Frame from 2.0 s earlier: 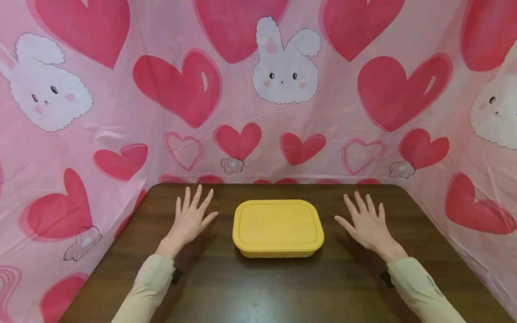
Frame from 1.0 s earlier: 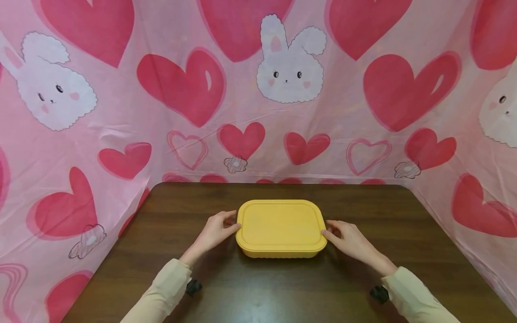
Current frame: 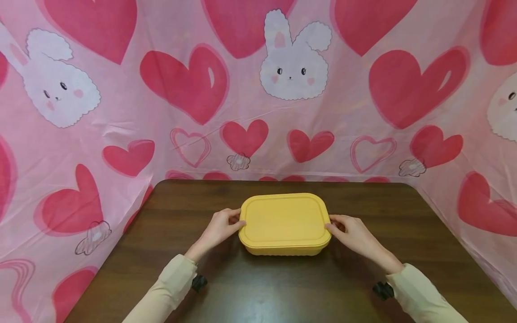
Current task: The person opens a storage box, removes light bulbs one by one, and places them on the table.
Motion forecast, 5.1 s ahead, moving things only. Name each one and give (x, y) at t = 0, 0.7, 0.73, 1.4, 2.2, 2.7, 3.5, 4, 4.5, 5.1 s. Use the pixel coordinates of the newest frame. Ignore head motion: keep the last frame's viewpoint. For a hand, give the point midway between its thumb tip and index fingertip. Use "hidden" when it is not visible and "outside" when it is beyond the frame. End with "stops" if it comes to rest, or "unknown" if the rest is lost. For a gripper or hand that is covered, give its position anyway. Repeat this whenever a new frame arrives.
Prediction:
yellow box lid: (284, 220) (256, 216) (255, 216) (214, 217) (181, 228) (182, 235) (181, 237) stops
left hand: (243, 218) (216, 211) (214, 212) (174, 215) (139, 226) (141, 231) (142, 234) (142, 236) (146, 231) (183, 213)
right hand: (327, 223) (299, 230) (297, 230) (254, 231) (216, 239) (217, 247) (215, 252) (215, 255) (212, 253) (234, 234)

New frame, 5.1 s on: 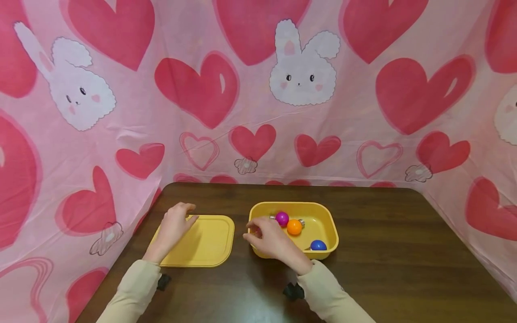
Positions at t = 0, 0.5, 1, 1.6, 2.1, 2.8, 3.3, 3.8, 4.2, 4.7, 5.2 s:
blue light bulb: (317, 246) (317, 246) (317, 246) (317, 246) (316, 246) (315, 240) (322, 228) (335, 219) (348, 218) (357, 223) (359, 227)
left hand: (193, 214) (225, 212) (244, 222) (257, 231) stops
right hand: (245, 235) (282, 230) (307, 238) (316, 248) (318, 251) (314, 243) (320, 231) (336, 222) (348, 219) (359, 223) (363, 227)

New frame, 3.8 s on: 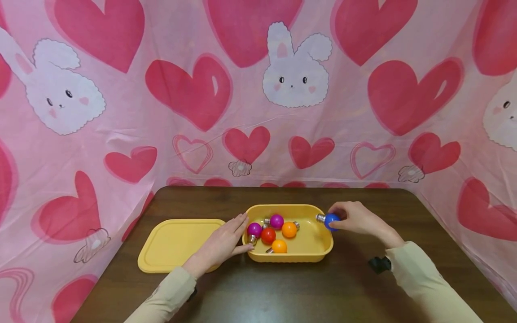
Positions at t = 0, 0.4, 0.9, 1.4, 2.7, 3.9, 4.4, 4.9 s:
blue light bulb: (330, 221) (342, 219) (352, 224) (354, 229) stops
right hand: (330, 224) (342, 221) (353, 225) (357, 228) (359, 228) (358, 218) (335, 213) (310, 218)

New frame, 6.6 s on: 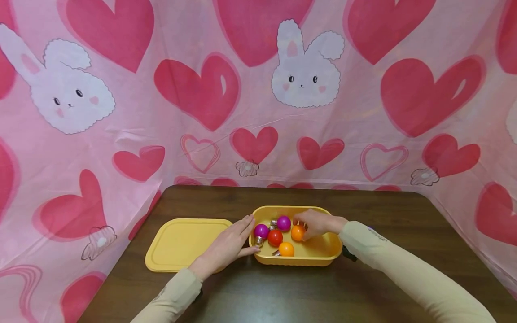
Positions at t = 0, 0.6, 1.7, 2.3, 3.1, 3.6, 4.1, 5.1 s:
orange light bulb: (298, 232) (300, 228) (344, 203) (373, 211) (379, 224) (377, 225) stops
right hand: (298, 236) (298, 231) (344, 205) (374, 211) (383, 225) stops

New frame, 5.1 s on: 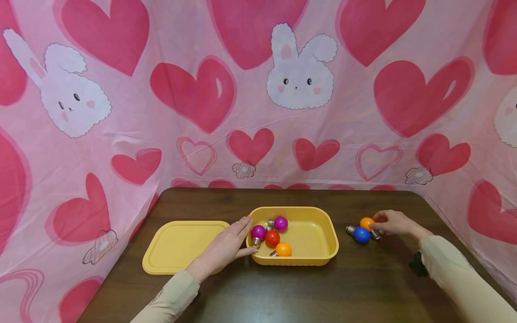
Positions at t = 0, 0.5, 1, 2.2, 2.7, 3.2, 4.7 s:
right hand: (375, 226) (375, 225) (375, 220) (339, 220) (321, 231) (303, 242) (284, 254)

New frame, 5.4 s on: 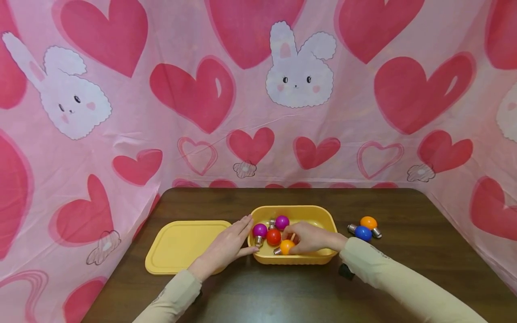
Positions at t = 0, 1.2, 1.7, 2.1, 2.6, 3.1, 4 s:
orange light bulb: (286, 248) (347, 208) (371, 209) (387, 215) (391, 227) (389, 230) (389, 230)
right hand: (286, 251) (350, 209) (376, 210) (393, 217) (399, 227) (396, 230) (397, 231)

